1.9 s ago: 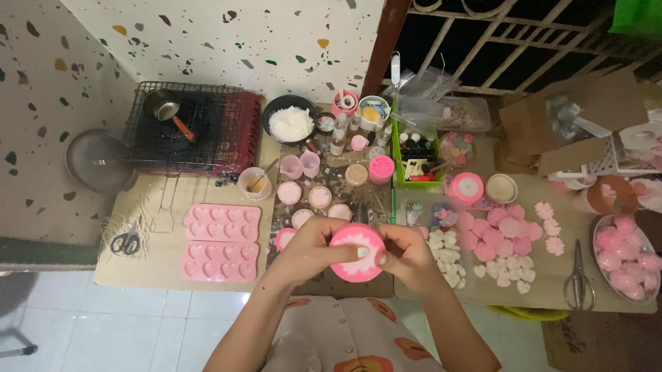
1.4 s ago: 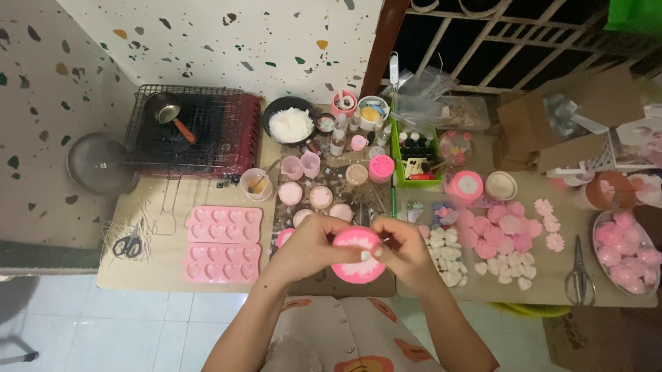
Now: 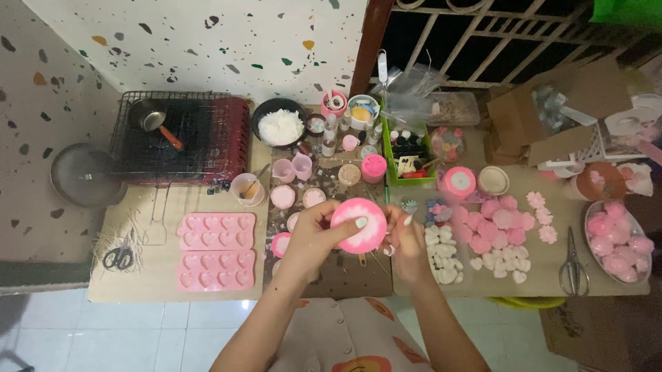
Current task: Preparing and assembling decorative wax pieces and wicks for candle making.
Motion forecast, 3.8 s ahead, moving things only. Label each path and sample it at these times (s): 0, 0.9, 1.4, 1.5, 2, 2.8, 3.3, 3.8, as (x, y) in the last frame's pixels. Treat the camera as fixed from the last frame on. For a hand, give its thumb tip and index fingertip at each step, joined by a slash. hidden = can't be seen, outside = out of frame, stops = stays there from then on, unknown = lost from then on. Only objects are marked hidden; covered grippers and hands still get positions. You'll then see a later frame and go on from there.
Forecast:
left hand: (361, 228)/(359, 222) (368, 234)/(371, 222) (366, 228)/(369, 217) (364, 224)/(368, 217) (359, 227)/(365, 220) (352, 213)/(355, 215) (349, 212)/(355, 208) (345, 209)/(350, 216)
right hand: (407, 213)/(375, 216) (388, 225)/(379, 222) (394, 212)/(376, 214) (397, 210)/(374, 214) (381, 227)/(370, 227) (377, 228)/(368, 224) (363, 236)/(363, 228) (366, 239)/(362, 229)

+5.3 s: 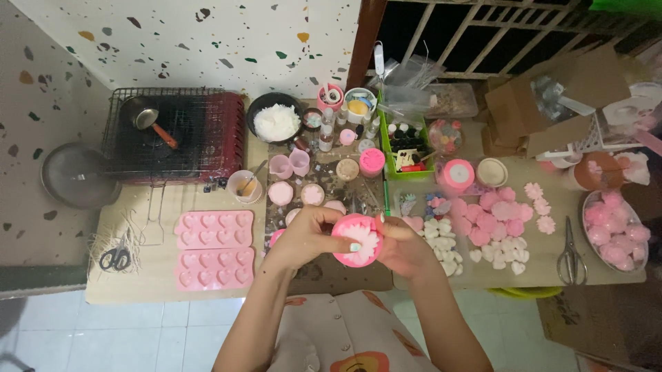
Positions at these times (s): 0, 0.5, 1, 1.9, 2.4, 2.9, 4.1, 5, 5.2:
bright pink round silicone mold: (357, 240) (362, 219) (364, 240) (359, 228) (362, 226) (355, 228) (331, 227) (305, 273) (286, 268)
pale pink wax flower: (358, 243) (362, 220) (365, 243) (360, 231) (364, 230) (363, 233) (467, 236) (562, 204) (557, 201)
left hand: (353, 248)/(355, 235) (358, 227)/(359, 217) (358, 250)/(359, 240) (350, 221)/(356, 221) (349, 219)/(352, 221) (343, 215)/(349, 219) (326, 239)/(322, 235) (306, 284)/(298, 266) (288, 283)/(280, 264)
right hand: (381, 218)/(364, 222) (388, 225)/(378, 210) (388, 225)/(375, 219) (354, 251)/(379, 207) (358, 248)/(391, 210) (356, 250)/(392, 211) (496, 239)/(479, 226) (567, 203)/(569, 201) (561, 202)/(563, 197)

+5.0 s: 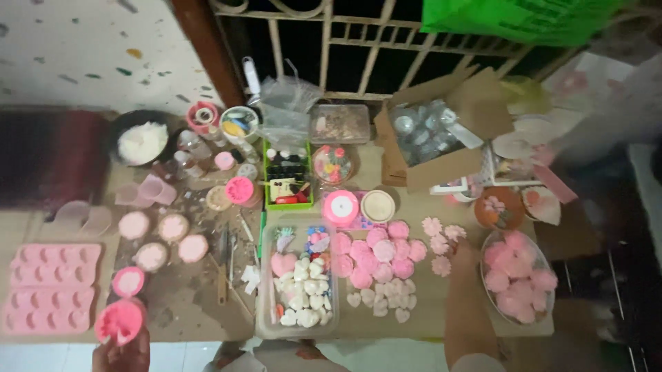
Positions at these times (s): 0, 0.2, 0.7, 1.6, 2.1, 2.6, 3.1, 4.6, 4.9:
bright pink round silicone mold: (120, 321) (72, 320) (144, 288) (193, 195) (188, 202) (110, 236) (111, 286) (182, 287) (153, 296)
left hand: (113, 336)/(118, 312) (67, 340)/(72, 315) (137, 296)/(145, 284) (73, 338)/(88, 327) (93, 327)/(109, 325) (71, 267)/(66, 242) (75, 306)/(76, 288) (205, 288)/(210, 291) (195, 271)/(213, 271)
right hand: (446, 235)/(448, 232) (436, 233)/(438, 229) (252, 275)/(246, 278) (195, 209)/(203, 200) (192, 216)/(190, 199) (140, 244)/(145, 237) (130, 301)/(135, 295) (187, 303)/(191, 300) (165, 306)/(170, 304)

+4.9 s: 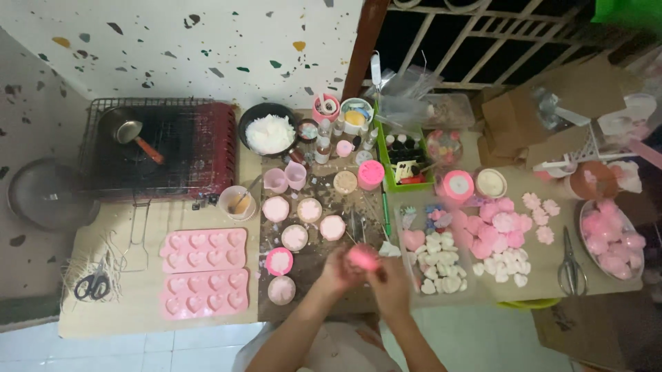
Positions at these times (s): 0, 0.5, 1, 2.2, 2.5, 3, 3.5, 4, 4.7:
bright pink round silicone mold: (363, 258) (352, 206) (347, 183) stops
beige round silicone mold: (309, 210) (309, 210) (309, 210) (310, 264) (324, 246) (331, 257) (333, 271) (331, 275) (333, 282)
pale pink wax flower: (309, 209) (309, 209) (309, 209) (310, 263) (324, 245) (331, 256) (333, 272) (332, 276) (335, 284)
left hand: (346, 243)/(361, 243) (309, 258)/(317, 260) (245, 307)/(252, 308) (304, 262)/(308, 248) (326, 256)/(322, 240) (333, 269)/(336, 251) (336, 282)/(338, 263) (335, 288)/(335, 273) (335, 297)/(329, 284)
right hand: (369, 267)/(377, 265) (360, 209)/(362, 207) (351, 189)/(354, 188) (326, 277)/(297, 243) (343, 256)/(339, 256) (357, 263)/(347, 261) (347, 279)/(349, 273) (348, 278)/(343, 270) (347, 267)/(345, 271)

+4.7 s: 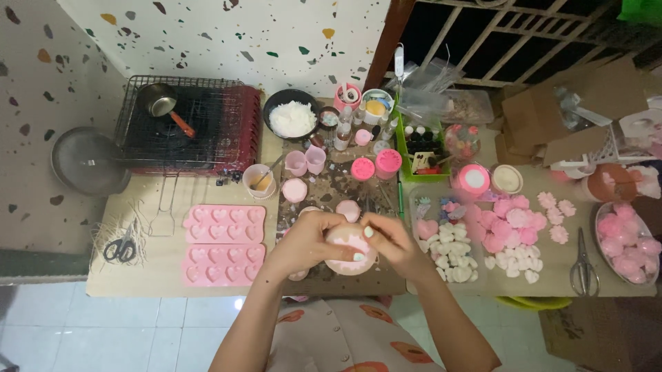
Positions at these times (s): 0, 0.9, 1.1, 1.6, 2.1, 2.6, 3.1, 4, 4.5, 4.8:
beige round silicone mold: (351, 249) (355, 234) (355, 234) (357, 229) (354, 223) (351, 229) (352, 221) (352, 227) (352, 226) (352, 221)
pale pink wax flower: (352, 251) (355, 234) (355, 234) (357, 229) (354, 222) (352, 229) (352, 221) (353, 228) (352, 229) (353, 222)
left hand: (354, 257)/(349, 247) (361, 239)/(362, 227) (360, 239)/(364, 225) (362, 230)/(364, 213) (357, 223)/(362, 212) (353, 228)/(358, 219) (354, 220)/(355, 212) (345, 216)/(353, 220) (343, 222)/(350, 219) (344, 215)/(349, 214)
right hand: (366, 233)/(363, 238) (379, 222)/(372, 233) (387, 220)/(373, 227) (378, 227)/(372, 231) (389, 214)/(375, 214) (374, 229)/(362, 227) (372, 229)/(368, 232) (366, 248)/(362, 237) (368, 242)/(363, 233) (358, 250)/(390, 219)

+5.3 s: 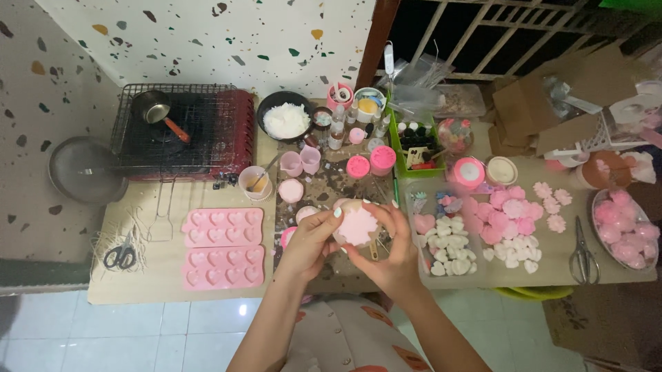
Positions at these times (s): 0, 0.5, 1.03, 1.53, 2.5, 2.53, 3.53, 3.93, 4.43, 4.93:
beige round silicone mold: (354, 222) (357, 228) (374, 224) (351, 196) hidden hidden (400, 209) (352, 184) (351, 170) (349, 164)
pale pink wax flower: (357, 225) (359, 232) (397, 229) (500, 203) (555, 219) stops
left hand: (338, 213)/(350, 216) (338, 210)/(356, 216) (357, 212)/(366, 220) (334, 210)/(336, 199) unknown
right hand: (348, 246)/(392, 204) (350, 253)/(394, 211) (388, 246)/(435, 201) (521, 208)/(485, 197) (565, 218)/(561, 222) (565, 218)/(560, 222) (405, 218)/(402, 211) (361, 192)/(361, 196) (361, 182)/(362, 185) (299, 231)/(303, 204)

